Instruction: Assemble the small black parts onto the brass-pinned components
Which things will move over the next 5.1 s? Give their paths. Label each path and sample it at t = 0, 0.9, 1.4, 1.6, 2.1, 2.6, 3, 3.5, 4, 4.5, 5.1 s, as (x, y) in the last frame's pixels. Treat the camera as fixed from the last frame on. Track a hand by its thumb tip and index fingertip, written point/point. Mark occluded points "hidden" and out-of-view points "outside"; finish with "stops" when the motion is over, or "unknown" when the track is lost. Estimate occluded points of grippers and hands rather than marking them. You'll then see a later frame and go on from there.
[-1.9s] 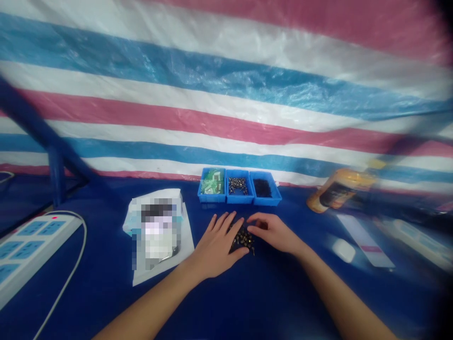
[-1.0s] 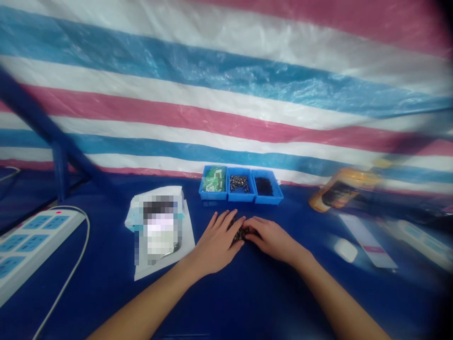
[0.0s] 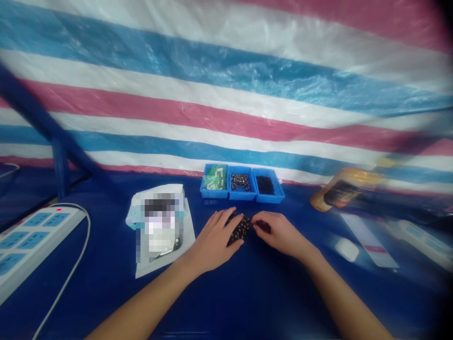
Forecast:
left hand: (241, 239)/(245, 216) (241, 240)/(245, 217) (241, 236)/(245, 217) (239, 232)/(243, 218) (238, 230)/(242, 221) (235, 240)/(223, 240) (232, 242)/(226, 242) (233, 240)/(228, 242) (238, 235)/(230, 241) (242, 239)/(235, 242) (240, 237)/(236, 238)
right hand: (257, 227)/(252, 226) (257, 222)/(246, 208) (253, 225)/(252, 225) (254, 220)/(262, 228) (265, 202)/(274, 219) (263, 207)/(257, 202) (256, 211)/(252, 212) (251, 216)/(247, 218) (244, 232)/(250, 248) (244, 233)/(250, 246) (244, 231)/(246, 241)

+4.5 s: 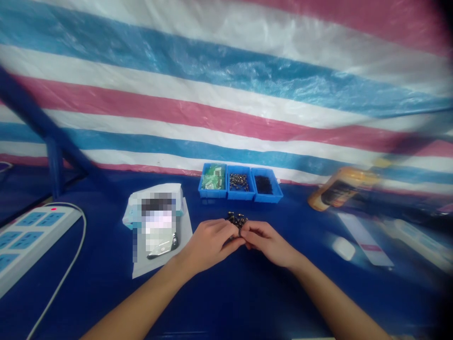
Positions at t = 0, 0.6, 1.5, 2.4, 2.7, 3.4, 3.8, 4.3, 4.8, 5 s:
left hand: (240, 239)/(233, 242) (238, 237)/(234, 238) (236, 233)/(241, 227) (235, 234)/(239, 231) (236, 233)/(235, 236) (237, 233)/(238, 232) (237, 233)/(237, 233) (237, 232)/(240, 230) (234, 232)/(237, 229) (233, 232)/(236, 228)
right hand: (242, 233)/(249, 246) (242, 231)/(244, 240) (243, 230)/(242, 234) (242, 233)/(242, 232) (243, 229)/(241, 233) (244, 228)/(245, 232) (243, 228)/(243, 233) (250, 215)/(258, 235) (251, 216)/(249, 211) (261, 207)/(258, 208)

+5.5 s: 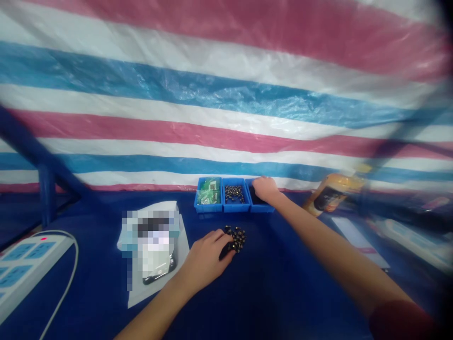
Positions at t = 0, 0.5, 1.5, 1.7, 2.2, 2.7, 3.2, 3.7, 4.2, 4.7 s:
small black part: hidden hidden (241, 231) (235, 241) (235, 239) (233, 240) hidden hidden hidden hidden
left hand: (230, 250)/(232, 244) (232, 251)/(233, 248) (228, 242)/(231, 245) (231, 238)/(231, 241) (233, 240)/(233, 242) (232, 240)/(231, 241) (231, 236)/(231, 243) (232, 245)/(231, 245) (230, 250)/(230, 251) (227, 248)/(230, 251)
right hand: (257, 188)/(255, 188) (259, 189)/(256, 188) (244, 232)/(240, 230) (239, 246)/(232, 239) (234, 244)/(232, 243) (237, 243)/(232, 242) (244, 230)/(255, 248) (243, 234)/(238, 223) (244, 238)/(239, 236) (244, 234)/(240, 235)

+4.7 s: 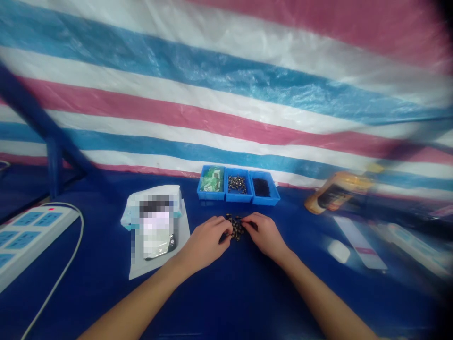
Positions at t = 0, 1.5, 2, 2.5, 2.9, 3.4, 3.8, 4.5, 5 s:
left hand: (227, 235)/(231, 238) (233, 236)/(234, 232) (227, 238)/(229, 241) (231, 228)/(237, 227) (235, 229)/(235, 228) (236, 225)/(234, 224) (236, 226)/(236, 231) (225, 223)/(225, 223) (211, 209)/(210, 207)
right hand: (245, 224)/(241, 224) (249, 217)/(246, 211) (252, 221)/(256, 229) (239, 241)/(238, 233) (237, 237)/(237, 232) (243, 232)/(239, 233) (256, 212)/(260, 195) (250, 228)/(245, 217) (253, 226)/(246, 222)

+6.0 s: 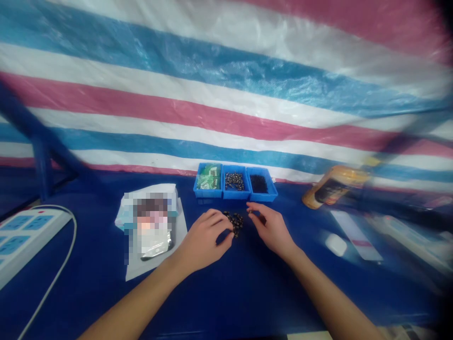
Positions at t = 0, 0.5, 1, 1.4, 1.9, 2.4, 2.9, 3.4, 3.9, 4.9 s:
left hand: (231, 233)/(235, 233) (231, 234)/(234, 234) (231, 234)/(234, 233) (230, 236)/(235, 230) (228, 233)/(235, 225) (228, 232)/(230, 232) (226, 230)/(225, 234) (226, 228)/(231, 229) (228, 229)/(225, 233) (229, 231)/(230, 232)
right hand: (252, 215)/(246, 206) (250, 214)/(258, 228) (254, 210)/(250, 199) (238, 233)/(237, 224) (243, 232)/(239, 230) (243, 233)/(242, 234) (244, 232)/(240, 229) (245, 230)/(241, 232) (243, 228)/(253, 239) (240, 232)/(249, 241)

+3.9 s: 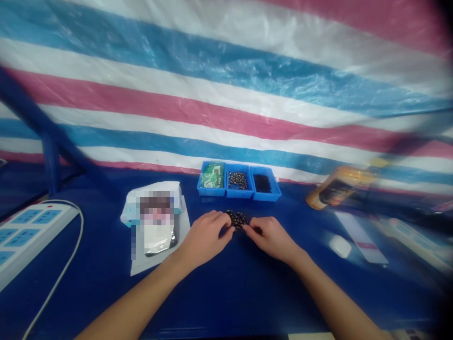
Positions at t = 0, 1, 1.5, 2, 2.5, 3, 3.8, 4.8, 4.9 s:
left hand: (231, 227)/(228, 231) (232, 230)/(233, 230) (232, 231)/(233, 231) (231, 230)/(234, 230) (233, 230)/(237, 227) (237, 231)/(232, 234) stops
right hand: (246, 227)/(256, 238) (243, 231)/(252, 240) (245, 232)/(240, 232) (245, 233)/(240, 233) (243, 234)/(244, 234) (244, 233)/(252, 240) (242, 231)/(238, 231) stops

